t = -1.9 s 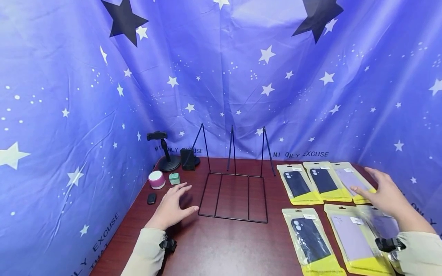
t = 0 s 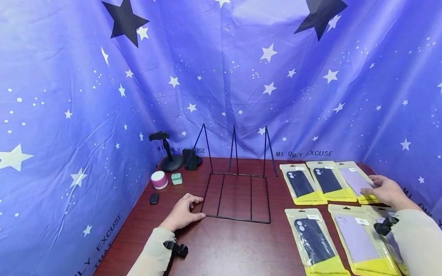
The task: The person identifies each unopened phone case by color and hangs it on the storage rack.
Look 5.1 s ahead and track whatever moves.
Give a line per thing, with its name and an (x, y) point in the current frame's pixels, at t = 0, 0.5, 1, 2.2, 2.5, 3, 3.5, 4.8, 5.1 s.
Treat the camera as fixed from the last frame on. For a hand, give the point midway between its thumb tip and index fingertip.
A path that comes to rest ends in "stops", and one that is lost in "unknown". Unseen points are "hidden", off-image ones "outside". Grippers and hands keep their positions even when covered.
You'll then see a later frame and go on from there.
purple phone case in yellow packaging: (357, 182) (358, 182) (359, 182) (377, 165) (376, 160) (370, 152) (359, 149) (339, 167) (328, 178)
right hand: (373, 184) (375, 188) (375, 189) (386, 168) (382, 161) (375, 152) (370, 145) (355, 162) (339, 167)

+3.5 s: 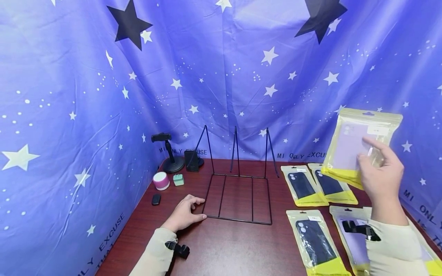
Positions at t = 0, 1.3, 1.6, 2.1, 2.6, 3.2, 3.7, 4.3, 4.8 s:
purple phone case in yellow packaging: (359, 150) (339, 167) (327, 177) (299, 187) (283, 196) (259, 206) (246, 207) (239, 196) (237, 185)
right hand: (370, 146) (355, 162) (340, 167) (311, 179) (293, 187) (269, 199) (254, 197) (245, 185) (243, 175)

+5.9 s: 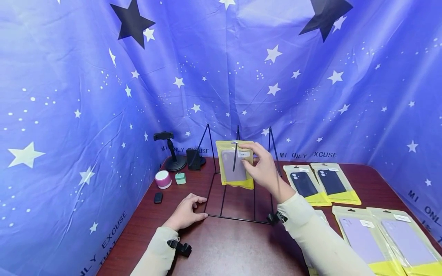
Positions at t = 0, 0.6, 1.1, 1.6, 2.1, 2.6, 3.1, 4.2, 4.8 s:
purple phone case in yellow packaging: (235, 165) (236, 155) (236, 151) stops
right hand: (245, 154) (245, 144) (246, 140) (246, 141) (246, 140) (248, 142) (255, 147) (319, 156) (358, 156)

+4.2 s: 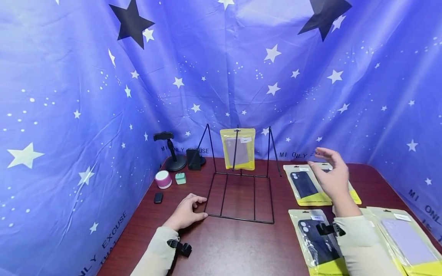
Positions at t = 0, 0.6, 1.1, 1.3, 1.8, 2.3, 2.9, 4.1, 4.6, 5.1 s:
black phone case in yellow packaging: (334, 182) (334, 182) (334, 182) (334, 182) (334, 182) (333, 182) (334, 182) (339, 179) (343, 175) (350, 169)
right hand: (319, 156) (357, 156) (354, 156) (351, 159) (346, 169) (345, 176) (345, 182) (351, 178) (352, 172) (358, 164)

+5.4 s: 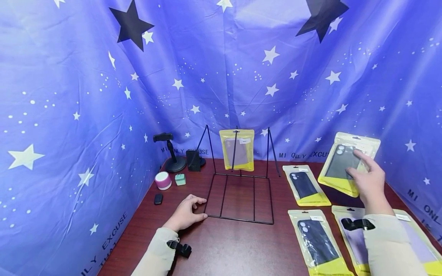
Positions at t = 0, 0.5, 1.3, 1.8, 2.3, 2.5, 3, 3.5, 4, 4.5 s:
black phone case in yellow packaging: (348, 164) (345, 161) (349, 158) (344, 162) (341, 168) (342, 169) (335, 182) (326, 190) (301, 195) (288, 199)
right hand: (356, 160) (354, 153) (360, 148) (358, 150) (356, 156) (357, 158) (350, 168) (339, 176) (310, 185) (296, 192)

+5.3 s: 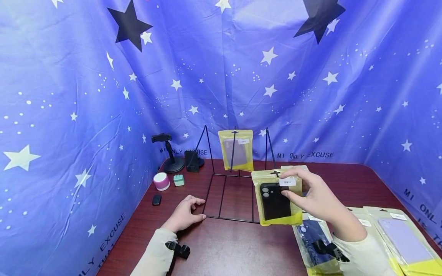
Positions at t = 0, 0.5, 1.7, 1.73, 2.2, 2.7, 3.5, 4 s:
black phone case in yellow packaging: (278, 197) (274, 190) (269, 177) (269, 177) (269, 170) (270, 164) (268, 155) (268, 151)
right hand: (286, 187) (285, 183) (281, 170) (281, 169) (281, 162) (281, 155) (279, 144) (278, 141)

